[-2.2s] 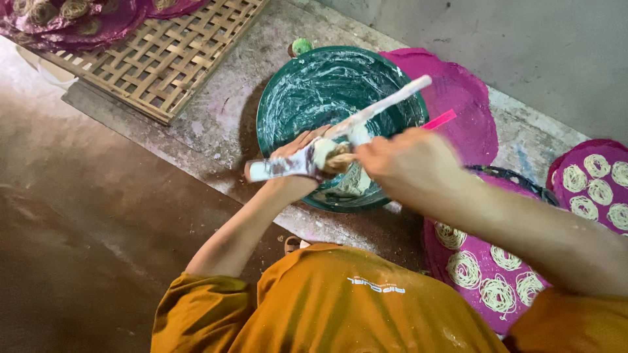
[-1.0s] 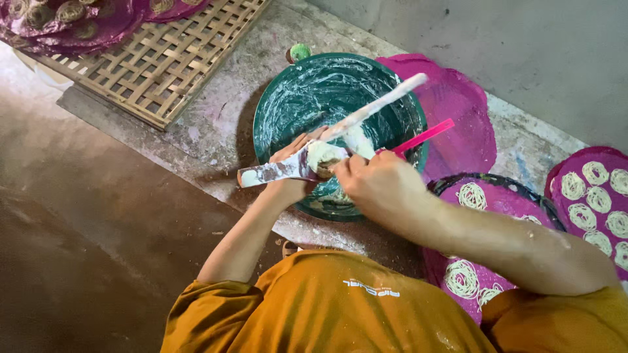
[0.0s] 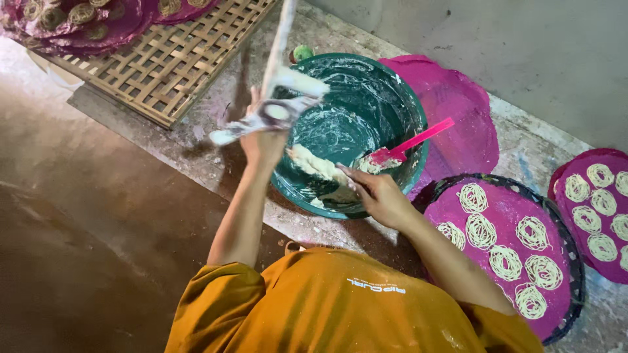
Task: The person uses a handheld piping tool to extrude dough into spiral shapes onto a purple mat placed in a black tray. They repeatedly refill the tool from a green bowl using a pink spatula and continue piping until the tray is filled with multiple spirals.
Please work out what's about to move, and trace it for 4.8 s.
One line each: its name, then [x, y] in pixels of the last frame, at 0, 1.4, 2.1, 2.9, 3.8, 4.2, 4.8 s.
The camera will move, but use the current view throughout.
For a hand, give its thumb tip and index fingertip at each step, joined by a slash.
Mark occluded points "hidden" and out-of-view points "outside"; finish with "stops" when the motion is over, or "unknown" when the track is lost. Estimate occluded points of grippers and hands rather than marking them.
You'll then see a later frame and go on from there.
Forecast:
wooden dough piping press: [275, 110] [567, 326] outside [537, 275] [521, 253] [510, 248] [593, 318]
dough-covered wooden stick: [324, 168] [367, 207] stops
left hand: [291, 120]/[271, 97] [500, 293]/[544, 277] [410, 228]/[413, 205] [476, 196]/[503, 194] [463, 173]/[480, 176] [454, 192]/[460, 207] [394, 234]/[405, 216]
right hand: [357, 186]/[347, 167] outside/[509, 332] outside [555, 318]/[505, 324] [526, 290]/[508, 311] [526, 290]/[504, 291] outside/[544, 328]

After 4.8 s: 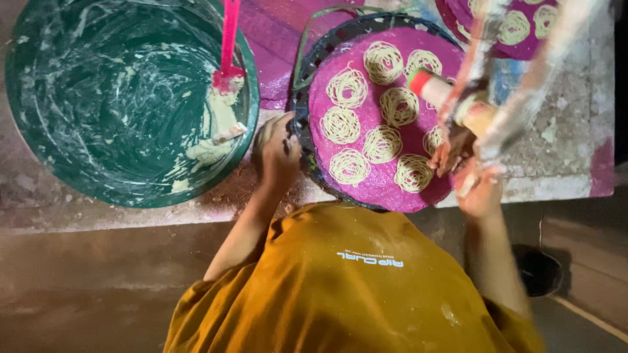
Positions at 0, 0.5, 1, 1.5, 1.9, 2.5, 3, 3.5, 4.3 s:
wooden dough piping press: [481, 113] [510, 155] [519, 166] [519, 166] [519, 166] [519, 166] [519, 166] [509, 152] [544, 150]
round purple mat: [386, 120] [386, 120] [394, 123] [385, 119] [384, 121] [571, 57] [550, 41] stops
round purple mat: [280, 29] [280, 29] [280, 29] [280, 29] [280, 29] [280, 29] [280, 29] outside outside
left hand: [293, 135]/[291, 110] [304, 116]/[298, 93] [308, 82]/[298, 74] [324, 60]/[318, 48] [329, 53]/[325, 36] [516, 7]/outside outside [332, 7]/[326, 18] outside/[279, 3]
right hand: [501, 168]/[458, 141] [492, 180]/[529, 186] [481, 162]/[483, 154] [465, 137]/[472, 133] [466, 133]/[471, 128] outside [484, 185]/[535, 143] [477, 192]/[519, 171] [498, 190]/[541, 173]

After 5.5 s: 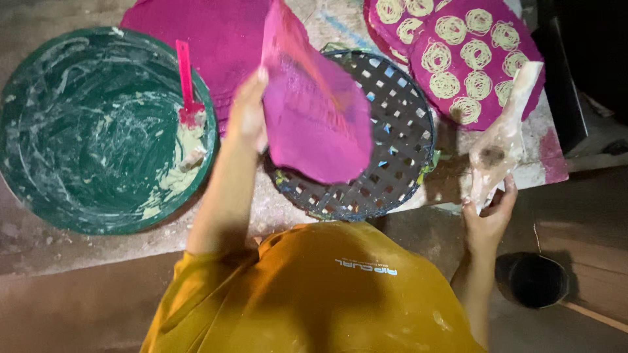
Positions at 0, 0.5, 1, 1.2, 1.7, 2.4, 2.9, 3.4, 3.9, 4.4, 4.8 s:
wooden dough piping press: [496, 152] [492, 152] [457, 129] [333, 150] [302, 126] [306, 120] [331, 93] [337, 68] [332, 73] [314, 109] [291, 84]
round purple mat: [314, 108] [346, 90] [345, 128] [338, 124] stops
left hand: [267, 73]/[285, 67] [381, 141]/[388, 130] [369, 154]/[364, 116] [262, 86]/[316, 71] [229, 89]/[247, 93] [232, 81]/[252, 82] [281, 84]/[298, 83] [296, 137]/[288, 101] [276, 124]/[273, 118] [226, 86]/[256, 63] [209, 44]/[238, 53]
right hand: [466, 201]/[506, 173] [463, 201]/[503, 174] [450, 194]/[453, 159] [408, 186]/[375, 180] [363, 136]/[374, 166] [365, 125]/[383, 150] [379, 100]/[384, 125] [383, 78]/[373, 102] [382, 80]/[366, 94] [382, 119]/[369, 145] [346, 97]/[360, 119]

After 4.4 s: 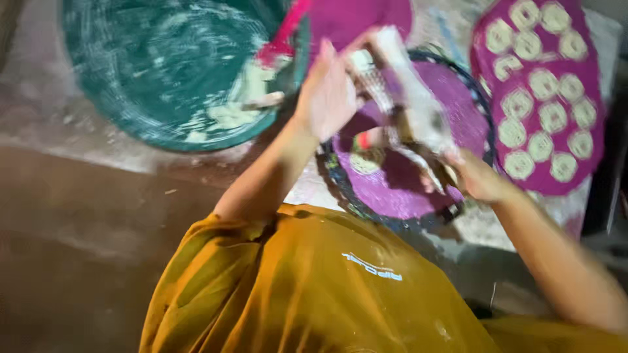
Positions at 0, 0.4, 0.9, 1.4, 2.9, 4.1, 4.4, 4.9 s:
wooden dough piping press: [407, 118] [404, 91] [398, 80] [410, 70] [423, 62] [491, 68] [499, 80] [306, 251]
left hand: [337, 58]/[371, 46] [329, 4]/[356, 27] outside/[348, 17] outside/[395, 26] outside [384, 107]/[398, 90] [407, 104]/[436, 60] [286, 241]/[292, 236]
right hand: [454, 151]/[423, 168] [434, 116]/[429, 140] [428, 101]/[426, 128] [438, 91]/[433, 112] [446, 79]/[446, 97] [508, 100]/[477, 118] [497, 122]/[479, 125] [352, 280]/[355, 223]

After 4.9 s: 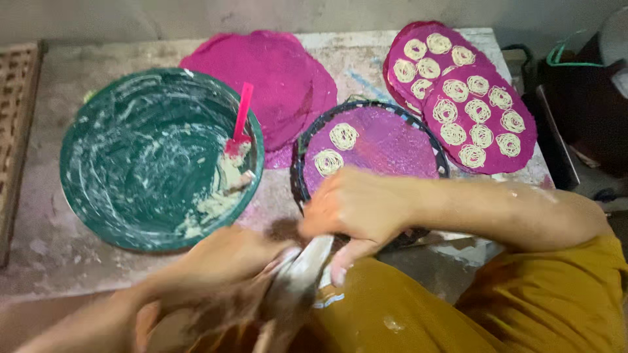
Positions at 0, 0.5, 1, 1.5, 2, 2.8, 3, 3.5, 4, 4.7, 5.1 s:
wooden dough piping press: [299, 279] [143, 248] [127, 201] [155, 199] [152, 190] [159, 186] [134, 184] [131, 174] [118, 176] [109, 174] [77, 166]
dough-covered wooden stick: [237, 183] [237, 183] [213, 193] [235, 175] [217, 202] [147, 188] [119, 167] [119, 153] [123, 157] [117, 146] [118, 135]
left hand: [283, 279]/[289, 276] [84, 285]/[139, 260] [144, 202]/[133, 192] [162, 192]/[127, 178] [161, 177]/[119, 163] [176, 186]/[161, 159] [162, 184]/[127, 152] [149, 168]/[140, 161] [126, 164]/[131, 145] [127, 165]/[82, 131] [112, 162]/[69, 141]
right hand: [338, 284]/[326, 239] [264, 198]/[262, 188] [233, 179]/[230, 164] [264, 162]/[252, 154] [251, 202]/[240, 198] [182, 175]/[173, 171] [174, 152]/[162, 150] [179, 128]/[171, 129] [178, 142]/[164, 140] [162, 128]/[151, 126] [165, 137]/[151, 131]

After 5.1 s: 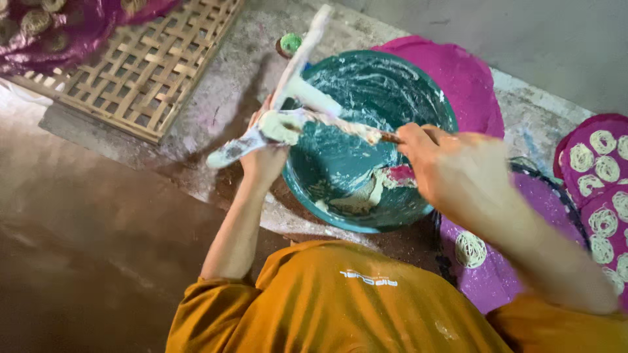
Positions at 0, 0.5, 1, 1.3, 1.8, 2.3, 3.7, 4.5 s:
wooden dough piping press: [278, 123] [290, 116] [276, 105] [432, 186] [523, 318] [600, 338] [566, 315] [582, 309]
dough-covered wooden stick: [353, 128] [339, 131] [342, 175] [361, 187] [397, 211] stops
left hand: [303, 133]/[284, 99] [306, 124]/[300, 97] [296, 121]/[286, 104] [388, 222]/[408, 208] [515, 323]/[521, 302] [553, 320]/[612, 279] [522, 227]/[534, 235] [472, 301]/[511, 276]
right hand: [394, 153]/[383, 140] [365, 161]/[356, 142] [372, 190]/[362, 175] [501, 205]/[495, 148] outside outside outside outside/[570, 342]

